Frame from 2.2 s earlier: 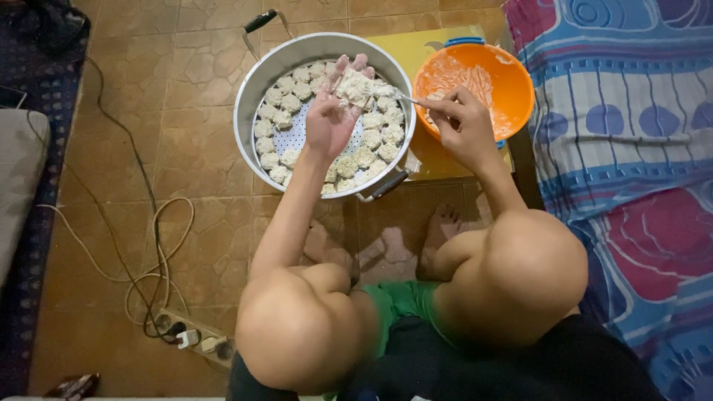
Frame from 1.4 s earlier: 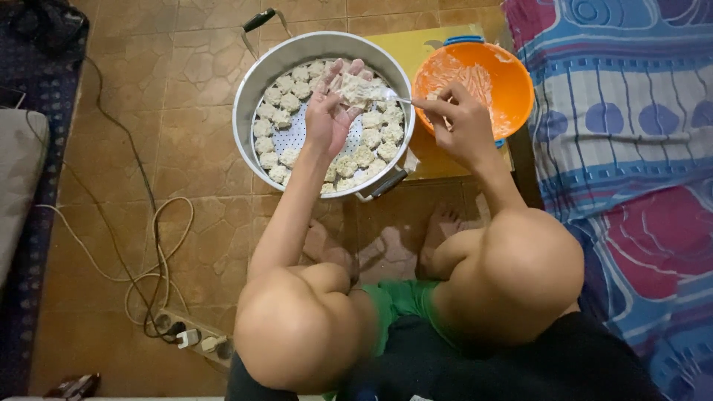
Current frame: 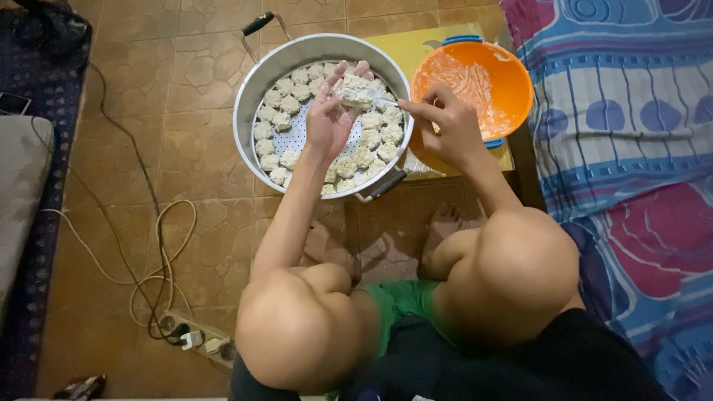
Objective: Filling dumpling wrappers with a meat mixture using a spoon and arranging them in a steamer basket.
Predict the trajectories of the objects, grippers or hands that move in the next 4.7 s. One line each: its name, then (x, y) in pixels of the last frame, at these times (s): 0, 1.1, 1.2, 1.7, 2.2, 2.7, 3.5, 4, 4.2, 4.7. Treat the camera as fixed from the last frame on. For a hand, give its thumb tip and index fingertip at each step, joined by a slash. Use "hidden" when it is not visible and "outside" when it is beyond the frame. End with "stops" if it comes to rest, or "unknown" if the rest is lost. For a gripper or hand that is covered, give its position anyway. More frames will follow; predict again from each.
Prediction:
metal fork: (392, 102) (401, 103) (401, 104) (472, 66) (472, 104) (473, 98) (390, 100) (397, 105) (397, 102) (405, 91)
left hand: (341, 98)/(342, 64) (342, 103)/(337, 69) (342, 102)/(339, 67) (336, 98)/(332, 66) (340, 101)/(348, 72) (347, 102)/(352, 72) (332, 89)/(344, 63) (333, 89)/(337, 62) (334, 89)/(337, 62) (329, 91)/(328, 59)
right hand: (419, 117)/(401, 105) (431, 114)/(411, 106) (430, 115)/(410, 106) (500, 84)/(492, 71) (491, 106)/(496, 108) (484, 101)/(485, 107) (417, 118)/(399, 106) (427, 122)/(408, 111) (427, 117)/(409, 107) (429, 109)/(417, 99)

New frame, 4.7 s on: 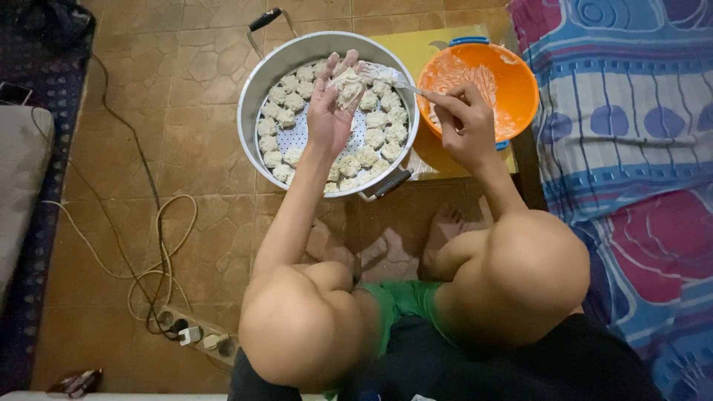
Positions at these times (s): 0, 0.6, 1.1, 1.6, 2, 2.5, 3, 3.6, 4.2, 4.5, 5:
metal fork: (412, 88) (400, 98) (397, 99) (410, 96) (402, 108) (391, 112) (514, 90) (487, 93) (507, 78) (487, 84) (472, 89)
left hand: (336, 86)/(335, 54) (341, 87)/(337, 57) (343, 92)/(336, 58) (337, 88)/(332, 58) (338, 89)/(332, 58) (335, 90)/(330, 59) (338, 91)/(340, 65) stops
right hand: (436, 107)/(424, 96) (426, 116)/(411, 104) (423, 115)/(406, 104) (437, 113)/(422, 102) (425, 123)/(408, 112) (421, 127)/(407, 119) (537, 96)/(536, 90) (502, 103)/(501, 98) (524, 95)/(520, 85) (505, 95)/(498, 87) (495, 95)/(488, 90)

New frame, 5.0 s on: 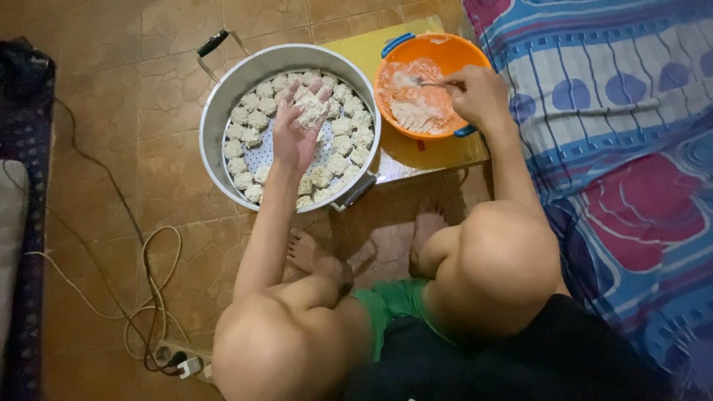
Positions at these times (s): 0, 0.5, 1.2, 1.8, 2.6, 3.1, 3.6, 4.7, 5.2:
metal fork: (428, 84) (430, 74) (399, 77) (352, 109) (357, 103) (351, 108) (355, 99) (442, 70) (424, 80)
left hand: (300, 112)/(295, 82) (301, 112)/(296, 81) (288, 104)/(302, 81) (288, 100)/(301, 76) (308, 109)/(298, 75) stops
right hand: (451, 87)/(444, 83) (451, 82)/(442, 75) (422, 95)/(408, 92) (383, 126)/(363, 114) (387, 113)/(368, 106) (383, 116)/(364, 111) (386, 107)/(367, 102) (458, 77)/(460, 74) (445, 83)/(437, 80)

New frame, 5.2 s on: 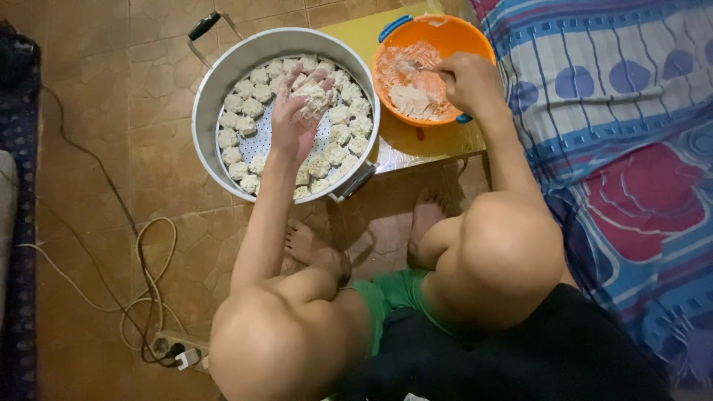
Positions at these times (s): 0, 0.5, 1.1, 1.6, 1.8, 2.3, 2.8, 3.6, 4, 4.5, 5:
metal fork: (426, 69) (445, 50) (420, 67) (432, 58) (420, 59) (409, 70) (412, 76) (358, 93) (353, 95) (352, 94) (334, 79)
left hand: (305, 102)/(299, 67) (305, 103)/(299, 67) (306, 104)/(299, 68) (306, 106)/(300, 68) (307, 105)/(299, 68) (307, 107)/(299, 69) (307, 106)/(299, 68) (297, 91)/(299, 64) (307, 97)/(296, 63) (301, 96)/(291, 60) (297, 95)/(287, 59)
right hand: (447, 73)/(439, 69) (467, 58)/(461, 52) (442, 71)/(434, 67) (456, 65)/(449, 57) (441, 67)/(433, 61) (436, 78)/(425, 70) (437, 83)/(425, 76) (383, 105)/(368, 98) (389, 106)/(369, 99) (388, 103)/(365, 98) (368, 78)/(350, 76)

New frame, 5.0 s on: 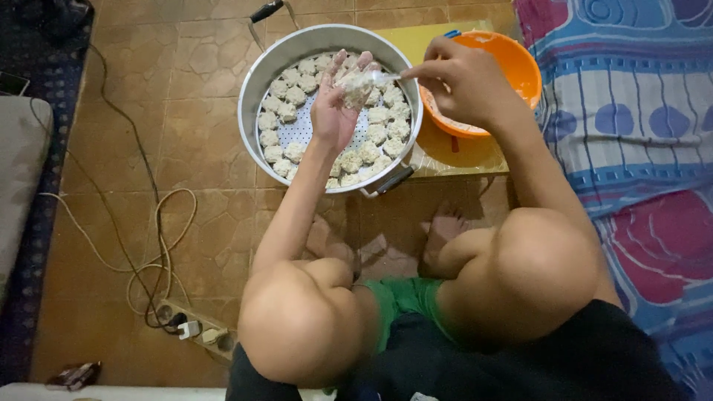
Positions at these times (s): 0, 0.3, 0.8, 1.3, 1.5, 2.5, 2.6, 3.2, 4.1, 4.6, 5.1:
metal fork: (391, 77) (387, 79) (394, 81) (385, 89) (394, 78) (396, 80) (397, 83) (400, 86) (394, 89) (392, 89) (387, 94)
dumpling with meat filling: (356, 88) (354, 87) (355, 87) (350, 86) (346, 83) (350, 82) (349, 83) (343, 83) stops
left hand: (346, 88)/(343, 52) (343, 86)/(340, 54) (341, 85)/(341, 53) (339, 82)/(339, 50) (333, 83)/(333, 50) (323, 77)/(332, 49) (318, 77)/(325, 49) (316, 77)/(328, 52) (310, 76)/(314, 53) (319, 77)/(323, 48) (308, 78)/(314, 46)
right hand: (424, 81)/(407, 76) (423, 89)/(403, 83) (434, 93)/(411, 85) (418, 101)/(398, 95) (431, 91)/(413, 83) (429, 93)/(412, 87) (429, 94)/(412, 90) (432, 97)/(416, 92) (428, 100)/(409, 94) (428, 102)/(408, 93) (419, 106)/(398, 100)

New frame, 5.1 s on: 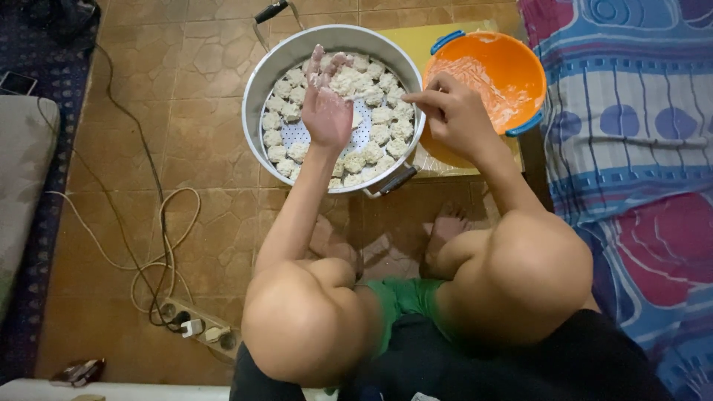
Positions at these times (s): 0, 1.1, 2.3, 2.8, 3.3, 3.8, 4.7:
metal fork: (392, 95) (394, 86) (393, 89) (405, 91) (404, 85) (391, 107) (396, 91)
left hand: (314, 78)/(320, 46) (319, 79)/(328, 48) (317, 73)/(328, 50) (328, 82)/(313, 52) (340, 86)/(354, 55) (317, 73)/(337, 53) (320, 75)/(347, 54)
right hand: (425, 107)/(403, 101) (429, 104)/(409, 93) (427, 101)/(410, 94) (436, 102)/(416, 95) (442, 102)/(420, 92) (423, 116)/(403, 110) (432, 108)/(410, 97)

